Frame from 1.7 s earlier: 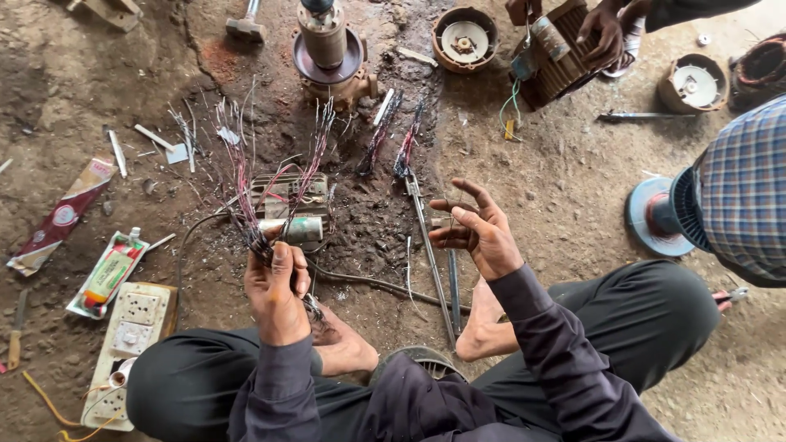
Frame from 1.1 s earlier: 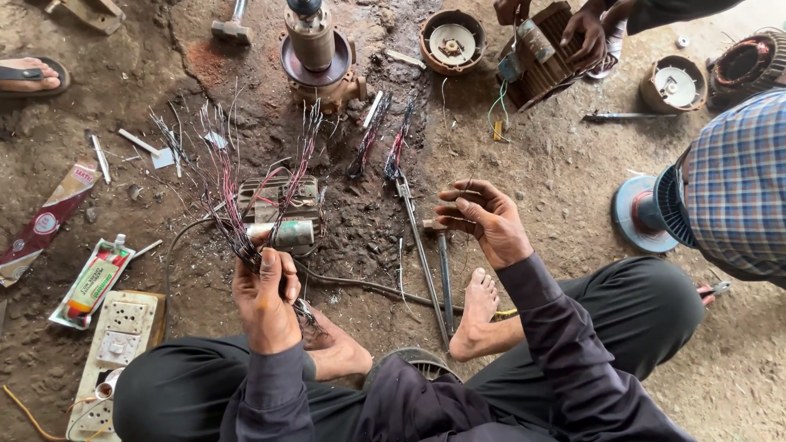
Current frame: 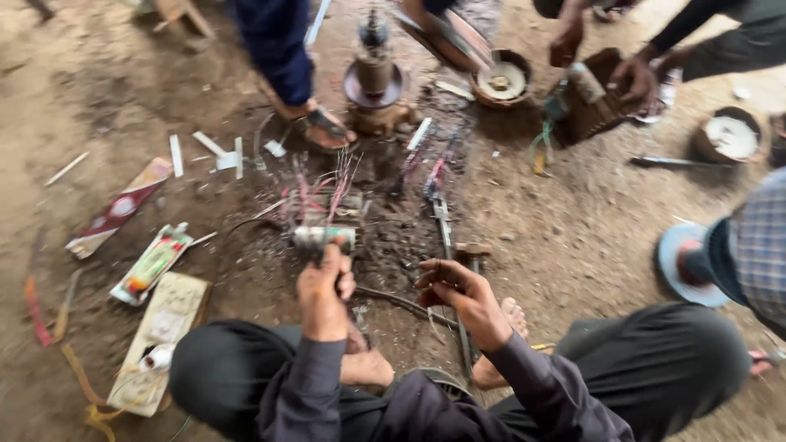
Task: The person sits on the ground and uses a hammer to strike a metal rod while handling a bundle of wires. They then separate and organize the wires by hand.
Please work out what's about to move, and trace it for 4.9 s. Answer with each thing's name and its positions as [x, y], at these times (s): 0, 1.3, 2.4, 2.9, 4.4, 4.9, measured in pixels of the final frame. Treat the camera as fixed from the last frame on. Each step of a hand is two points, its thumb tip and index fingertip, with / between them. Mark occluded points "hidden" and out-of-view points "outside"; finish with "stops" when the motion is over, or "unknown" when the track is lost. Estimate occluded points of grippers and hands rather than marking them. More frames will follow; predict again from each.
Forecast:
bundle of copper winding wires: [329, 246] [378, 267] [338, 259] [320, 223] [293, 198] [327, 211]
left hand: [330, 250]/[342, 241] [385, 266]/[397, 264] [320, 241]/[347, 242] [291, 205]/[318, 212] [271, 165]/[295, 169] [352, 199]/[350, 181]
right hand: [437, 285]/[424, 266] [392, 284]/[387, 244] [428, 306]/[422, 285] [440, 293]/[408, 301] [423, 260]/[389, 264] [416, 267]/[392, 268]

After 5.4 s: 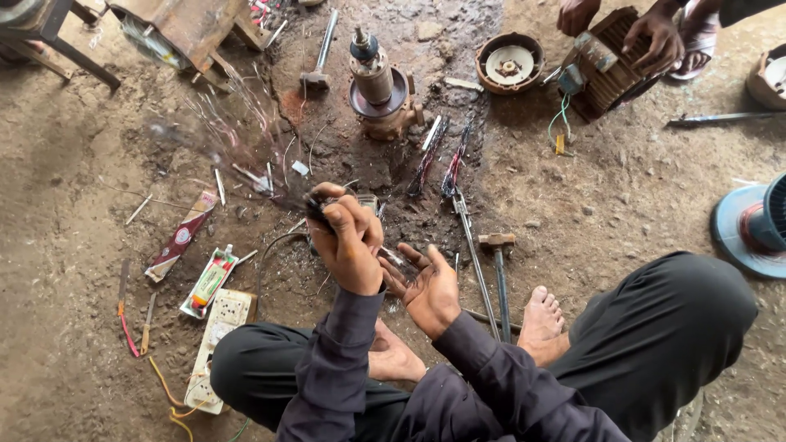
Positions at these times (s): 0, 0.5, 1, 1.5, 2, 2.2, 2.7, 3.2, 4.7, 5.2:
bundle of copper winding wires: [329, 214] [334, 221] [382, 214] [405, 229] [364, 211] [364, 220] [386, 213] [465, 212] [272, 167] [410, 256]
left hand: [329, 210]/[345, 191] [328, 217]/[359, 237] [375, 206]/[398, 234] [400, 235]/[419, 252] [351, 220]/[380, 230] [351, 226]/[387, 237] [382, 230]/[410, 249] [455, 275]/[465, 273] [306, 163]/[291, 164] [398, 266]/[416, 280]
right hand: [434, 246]/[398, 250] [428, 241]/[395, 253] [434, 280]/[423, 277] [437, 284]/[429, 271] [479, 238]/[423, 230] [484, 229]/[431, 218] [474, 239]/[427, 240] [462, 204]/[442, 193] [507, 193]/[509, 169] [435, 271]/[417, 240]

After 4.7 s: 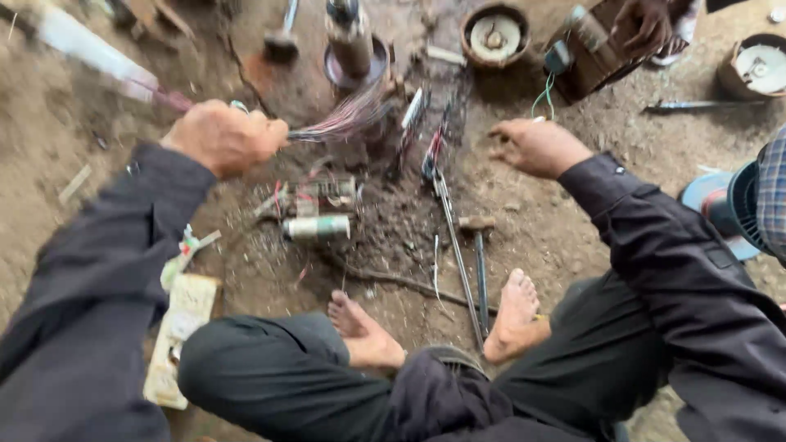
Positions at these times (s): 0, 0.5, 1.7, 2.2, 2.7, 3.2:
bundle of copper winding wires: [239, 123] [396, 229] [269, 197] [308, 195] [326, 201] [322, 194]
left hand: [281, 121]/[262, 121] [384, 240]/[401, 254] [252, 191]/[286, 198] [287, 178]/[315, 198] [299, 181]/[324, 208] [303, 182]/[322, 212]
right hand: [497, 164]/[500, 138] [425, 248]/[404, 212] [414, 265]/[416, 256] [376, 290]/[375, 300] [375, 301]/[368, 303] [382, 276]/[382, 284]

